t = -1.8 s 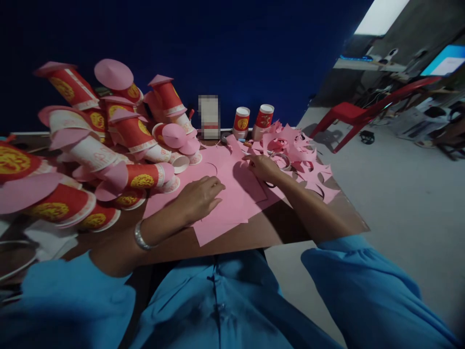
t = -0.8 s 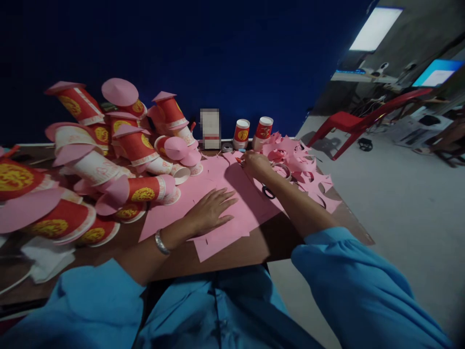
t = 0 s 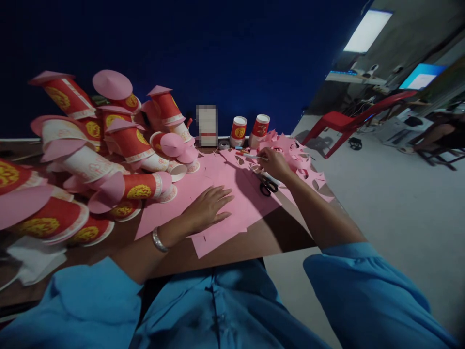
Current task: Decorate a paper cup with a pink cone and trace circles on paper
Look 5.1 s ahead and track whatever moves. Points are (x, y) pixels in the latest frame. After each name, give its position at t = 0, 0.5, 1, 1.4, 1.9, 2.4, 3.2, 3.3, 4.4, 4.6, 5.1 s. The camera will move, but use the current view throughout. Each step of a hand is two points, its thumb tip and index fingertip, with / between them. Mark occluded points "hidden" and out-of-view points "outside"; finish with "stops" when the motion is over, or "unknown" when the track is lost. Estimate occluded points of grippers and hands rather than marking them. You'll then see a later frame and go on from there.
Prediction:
white marker with orange end: (251, 156) (248, 174) (244, 191) stops
orange marker cap: (240, 153) (235, 172) (232, 187) stops
metal tracing ring: hidden hidden hidden (276, 158) (213, 213) stops
white and blue glue pen: (271, 178) (271, 178) (271, 178) (271, 178) (271, 178) (271, 178) (268, 174) (267, 164) (223, 174) (218, 180) (221, 182)
left hand: (228, 214)/(233, 198) (229, 214)/(233, 199) (223, 201)/(226, 199) (218, 196)/(223, 197) (201, 183)/(212, 181) (203, 183)/(210, 180) (216, 191)/(219, 190) (216, 191)/(219, 187) (214, 182)/(210, 167) (213, 183)/(213, 177) (214, 188)/(214, 182)
right hand: (258, 159)/(256, 158) (258, 168)/(256, 169) (283, 170)/(282, 174) (277, 169)/(274, 171) (230, 222)/(222, 223) unknown

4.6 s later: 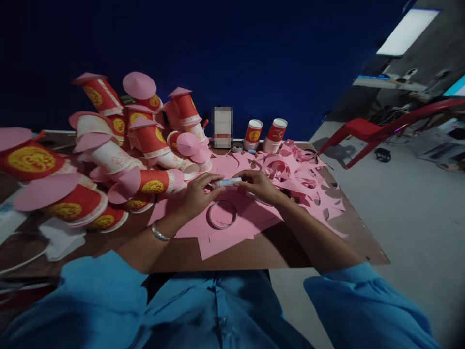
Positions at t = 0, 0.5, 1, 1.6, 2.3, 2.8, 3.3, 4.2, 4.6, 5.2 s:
white marker with orange end: (252, 196) (252, 196) (252, 196) (251, 188) (242, 214) (241, 208) (241, 197) (241, 179) (262, 168) (242, 187)
orange marker cap: (242, 190) (242, 190) (242, 190) (245, 186) (239, 214) (237, 206) (232, 199) (223, 188) (221, 187) (226, 193)
white and blue glue pen: (229, 182) (232, 184) (249, 173) stops
left hand: (224, 185)/(224, 178) (225, 189)/(225, 183) (220, 191)/(225, 186) (220, 193)/(227, 194) (221, 193)/(227, 194) (217, 190)/(226, 193) (215, 182)/(221, 174) (227, 188)/(224, 190) (224, 187)/(224, 186) (227, 197)/(226, 186)
right hand: (233, 184)/(232, 182) (239, 185)/(237, 186) (260, 174)/(256, 169) (255, 188)/(258, 189) (238, 215)/(235, 219) (236, 217)/(244, 220) unknown

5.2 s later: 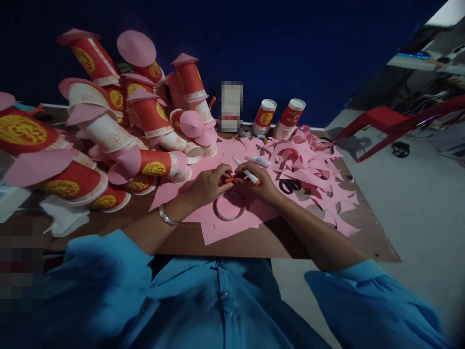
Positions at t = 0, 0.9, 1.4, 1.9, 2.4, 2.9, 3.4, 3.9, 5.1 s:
white marker with orange end: (249, 174) (252, 166) (254, 165) (255, 166) (253, 167) (254, 168) (256, 169) (255, 169) (260, 164)
orange marker cap: (231, 180) (239, 177) (244, 175) stops
left hand: (232, 184)/(231, 173) (220, 217)/(233, 186) (209, 219)/(223, 183) (209, 218)/(218, 206) (235, 231)/(237, 207) (253, 252)/(248, 205) (254, 247)/(244, 203) (238, 258)/(246, 245) (223, 218)/(225, 193)
right hand: (233, 180)/(236, 175) (249, 175)/(242, 167) (249, 171)/(243, 165) (249, 171)/(243, 165) (249, 170)/(242, 166) (247, 172)/(242, 168) (249, 170)/(242, 161) (248, 171)/(243, 162) (249, 162)/(252, 167)

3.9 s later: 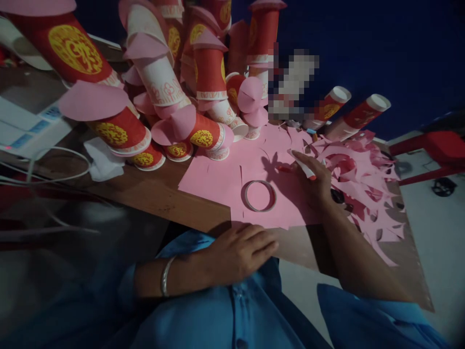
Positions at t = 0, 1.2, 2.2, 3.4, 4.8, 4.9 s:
white marker with orange end: (303, 166) (317, 162) (285, 171) (297, 195) (289, 244) (323, 250)
left hand: (268, 254)/(278, 243) (252, 207)/(260, 182) (252, 206)/(258, 183) (252, 206)/(260, 183) (252, 206)/(258, 182) (252, 205)/(257, 182)
right hand: (293, 166)/(290, 153) (309, 156)/(302, 163) (276, 171)/(275, 171) (288, 192)/(287, 195) (282, 239)/(281, 233) (298, 241)/(301, 231)

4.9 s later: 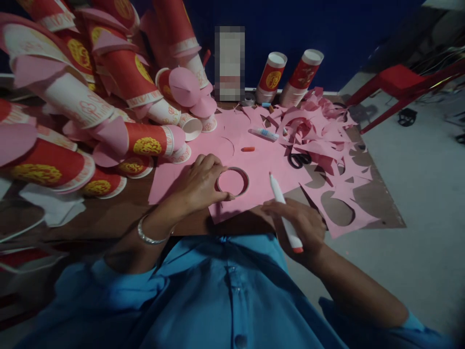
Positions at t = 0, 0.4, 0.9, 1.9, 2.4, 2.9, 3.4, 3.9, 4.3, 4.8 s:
white marker with orange end: (286, 213) (243, 164) (241, 171) (237, 173) (195, 151) (217, 144) (220, 147) (211, 152) (202, 159) (196, 181)
left hand: (229, 195)/(227, 172) (228, 195)/(225, 173) (227, 197)/(225, 174) (217, 157)/(223, 162) (216, 159)/(209, 159) (229, 154)/(226, 154) (231, 161)/(228, 160) (223, 162)/(218, 164) (218, 169)/(211, 168) (210, 183)/(205, 185)
right hand: (267, 213)/(262, 204) (237, 192)/(227, 162) (237, 193)/(229, 169) (238, 188)/(224, 160) (237, 195)/(225, 157) (237, 192)/(229, 162) (236, 190)/(228, 165) (237, 191)/(230, 169) stops

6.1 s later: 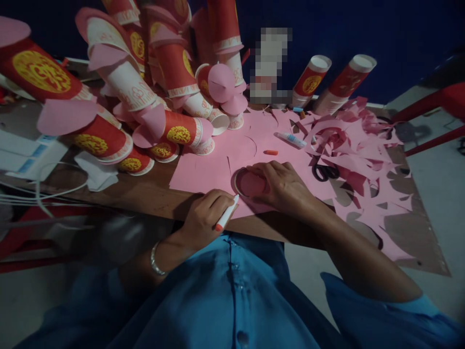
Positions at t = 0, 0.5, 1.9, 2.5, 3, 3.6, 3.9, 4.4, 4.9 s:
white marker with orange end: (227, 213) (233, 219) (228, 176) (238, 192) (350, 136) (319, 240) (292, 230) (256, 223) (247, 215)
left hand: (230, 206)/(236, 206) (234, 206)/(238, 212) (242, 184)/(237, 181) (241, 190)/(245, 172) (233, 169)/(253, 156) (234, 186)/(262, 169) (236, 189)/(262, 170) (240, 191)/(261, 171) (241, 191)/(262, 172)
right hand: (253, 192)/(249, 169) (254, 191)/(249, 169) (255, 193)/(248, 163) (253, 210)/(247, 180) (340, 135)/(335, 129) (306, 239)/(305, 233) (282, 230)/(279, 224) (254, 224)/(245, 213) (251, 215)/(238, 207)

